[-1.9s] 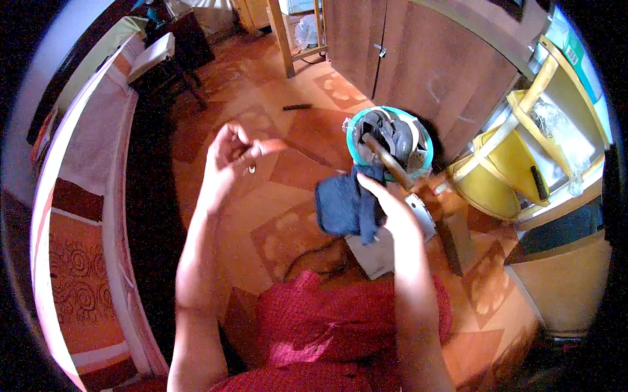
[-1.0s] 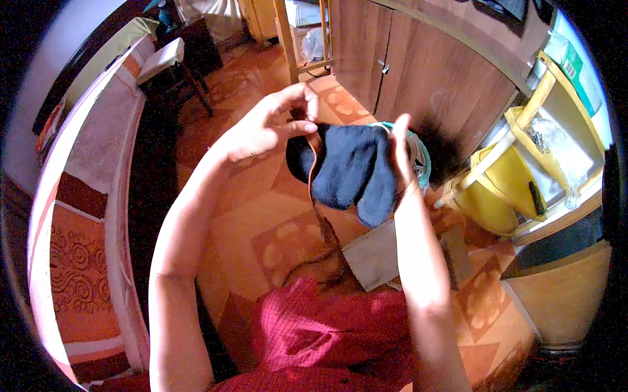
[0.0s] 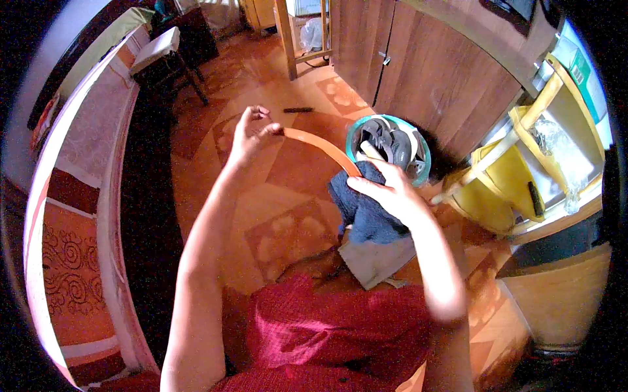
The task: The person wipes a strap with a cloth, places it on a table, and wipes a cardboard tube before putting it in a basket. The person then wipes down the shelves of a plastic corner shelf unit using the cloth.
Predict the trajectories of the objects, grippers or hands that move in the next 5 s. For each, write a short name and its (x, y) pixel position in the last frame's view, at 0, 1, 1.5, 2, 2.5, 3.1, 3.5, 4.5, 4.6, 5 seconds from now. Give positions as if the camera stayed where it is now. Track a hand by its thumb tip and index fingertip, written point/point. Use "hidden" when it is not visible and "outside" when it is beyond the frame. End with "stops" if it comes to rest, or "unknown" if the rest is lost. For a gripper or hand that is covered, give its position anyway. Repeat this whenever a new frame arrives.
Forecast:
brown leather strap: (329, 149) (324, 122) (328, 151) (320, 154) (349, 131) (347, 104) (313, 145) (315, 162) (300, 156) (296, 153)
dark blue cloth: (365, 208) (348, 170) (346, 204) (362, 222) (376, 181) (360, 190) (378, 226) (355, 215) (361, 217) (370, 201)
left hand: (277, 123)/(267, 115) (329, 143)/(343, 138) (317, 139)/(324, 135) (278, 118)/(297, 120) (346, 135)/(360, 137) (348, 92)/(354, 91) (272, 92)/(274, 92) (293, 164)/(298, 160) (267, 148)/(273, 145) (258, 133)/(256, 139)
right hand: (351, 184)/(357, 164) (357, 148)/(355, 127) (330, 172)/(335, 178) (349, 196)/(355, 193) (397, 164)/(378, 153) (345, 155)/(347, 146) (368, 204)/(365, 181) (353, 178)/(355, 183) (359, 189)/(361, 182) (375, 189)/(378, 169)

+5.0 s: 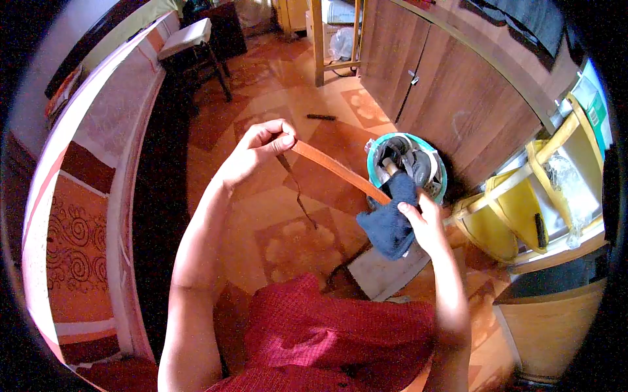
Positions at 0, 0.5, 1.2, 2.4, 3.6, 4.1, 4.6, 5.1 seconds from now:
brown leather strap: (329, 164) (314, 134) (333, 160) (307, 147) (301, 131) (338, 167) (341, 191) (316, 160)
dark blue cloth: (391, 218) (413, 204) (364, 212) (368, 199) (369, 198) (380, 193) (395, 212) (361, 199)
left hand: (297, 139)/(293, 145) (296, 115)/(294, 114) (340, 160)/(335, 154) (296, 131)/(293, 137) (269, 100)/(267, 104) (301, 141)/(300, 134) (331, 163)/(320, 178) (323, 133)/(307, 138)
right hand: (398, 207)/(401, 187) (449, 174)/(428, 170) (349, 182)/(356, 189) (392, 181)/(376, 180) (384, 202)/(378, 174) (391, 184)/(377, 171) (400, 185)/(383, 171) (361, 194)/(361, 168)

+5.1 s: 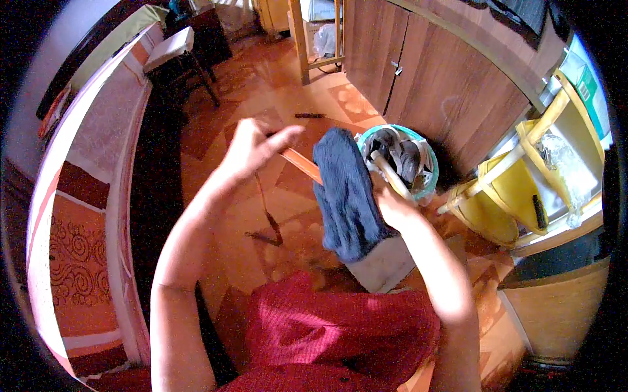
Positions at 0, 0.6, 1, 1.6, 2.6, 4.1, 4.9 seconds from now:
brown leather strap: (297, 160) (285, 157) (329, 164) (287, 196) (306, 176) (291, 158) (341, 184)
dark blue cloth: (346, 194) (381, 200) (367, 179) (342, 170) (400, 193) (408, 231) (407, 185)
left hand: (300, 132)/(287, 139) (241, 133)/(232, 141) (316, 153)/(327, 163) (322, 148)/(314, 152) (287, 138)/(294, 134) (245, 127)/(242, 140) (341, 194)/(344, 187)
right hand: (345, 189)/(344, 163) (384, 192)/(383, 163) (378, 155)/(351, 154) (345, 159)/(337, 149) (404, 195)/(405, 170) (418, 238)/(407, 195) (429, 174)/(410, 167)

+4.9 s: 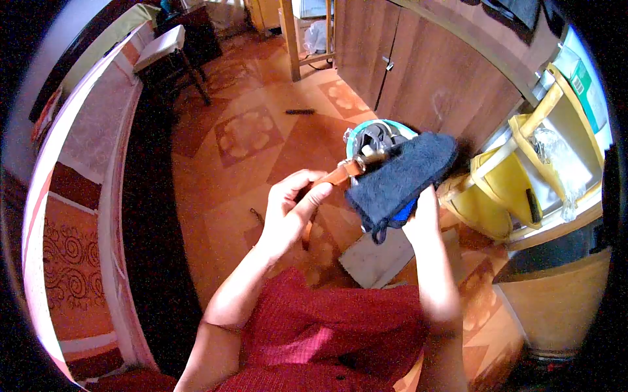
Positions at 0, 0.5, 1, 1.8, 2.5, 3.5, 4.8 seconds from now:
brown leather strap: (332, 178) (318, 189) (343, 188) (361, 199) (360, 210) (324, 169) (309, 199)
dark blue cloth: (398, 179) (378, 181) (379, 191) (381, 202) (387, 201) (390, 196) (365, 176)
left hand: (331, 189)/(334, 181) (355, 212)/(357, 206) (343, 202)/(346, 186) (346, 217)/(351, 209) (356, 219)/(352, 207) (313, 170)/(312, 168) (332, 171)/(332, 161)
right hand: (421, 167)/(401, 161) (372, 183)/(369, 177) (380, 183)/(378, 167) (386, 185)/(378, 178) (387, 189)/(395, 172) (418, 172)/(392, 165) (387, 161)/(360, 149)

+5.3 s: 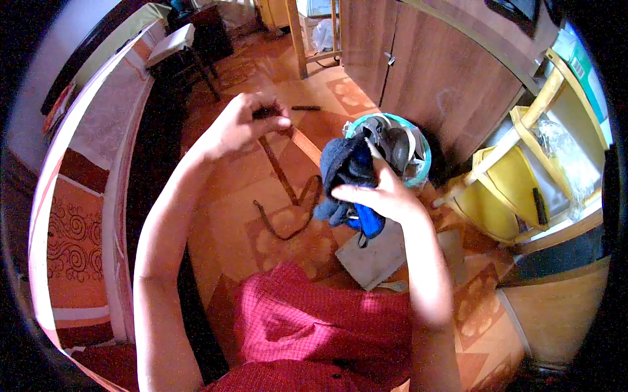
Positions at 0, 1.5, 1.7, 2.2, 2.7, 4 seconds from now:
brown leather strap: (294, 137) (296, 167) (296, 165) (301, 170) (304, 149) (387, 196)
dark blue cloth: (349, 181) (346, 164) (341, 162) (344, 164) (353, 176) (513, 172)
left hand: (286, 125)/(282, 122) (301, 161)/(302, 161) (309, 168)/(306, 164) (316, 171)/(306, 171) (300, 156)/(295, 161) (397, 200)/(388, 206)
right hand: (337, 191)/(337, 164) (330, 165)/(334, 141) (337, 163)/(348, 141) (332, 165)/(337, 145) (364, 143)/(354, 143) (548, 140)/(550, 138)

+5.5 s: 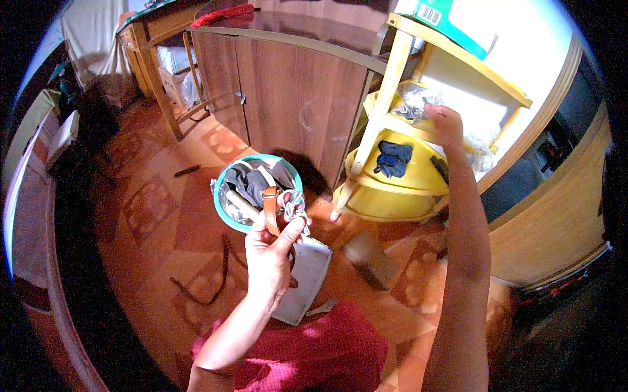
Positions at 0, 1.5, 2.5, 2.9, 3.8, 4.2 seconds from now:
brown leather strap: (271, 216) (260, 210) (213, 202) (197, 204) (199, 221) (224, 253)
bunch of keys: (410, 111) (408, 111) (274, 196) (256, 204) (230, 250) hidden
left hand: (300, 221)/(290, 200) (283, 212)/(279, 197) (236, 202)/(233, 194) (218, 200)/(216, 193) (184, 188)/(192, 187) (228, 283)/(223, 279)
right hand: (424, 111)/(430, 113) (403, 109)/(415, 111) (283, 160)/(265, 168) (258, 169)/(245, 164) (218, 261)/(221, 252) (252, 275)/(252, 272)

